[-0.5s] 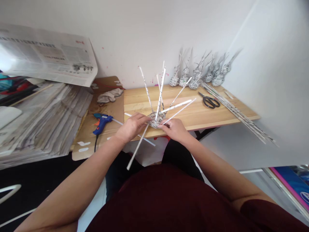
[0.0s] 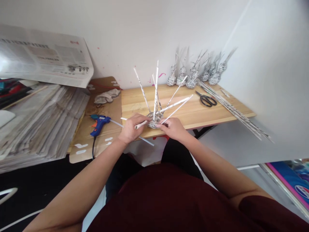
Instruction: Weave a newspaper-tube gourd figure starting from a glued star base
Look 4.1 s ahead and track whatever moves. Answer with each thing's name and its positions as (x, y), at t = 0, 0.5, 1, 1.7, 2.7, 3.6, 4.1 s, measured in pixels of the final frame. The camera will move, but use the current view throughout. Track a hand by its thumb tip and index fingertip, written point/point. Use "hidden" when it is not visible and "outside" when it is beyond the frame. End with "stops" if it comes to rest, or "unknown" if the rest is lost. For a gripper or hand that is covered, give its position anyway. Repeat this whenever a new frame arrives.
woven newspaper-tube piece with long spokes: (154, 119) (155, 119) (156, 119) (155, 117) (148, 106) (44, 110) (34, 120)
left hand: (148, 122)/(152, 121) (154, 125)/(153, 125) (153, 124)/(154, 126) (153, 121)/(154, 122) (145, 110)/(146, 107) (45, 125)/(46, 116) (38, 135)/(35, 123)
right hand: (157, 125)/(157, 127) (157, 126)/(157, 128) (157, 127)/(157, 128) (157, 124)/(158, 126) (164, 118)/(162, 112) (99, 148)/(96, 143) (88, 134)/(101, 132)

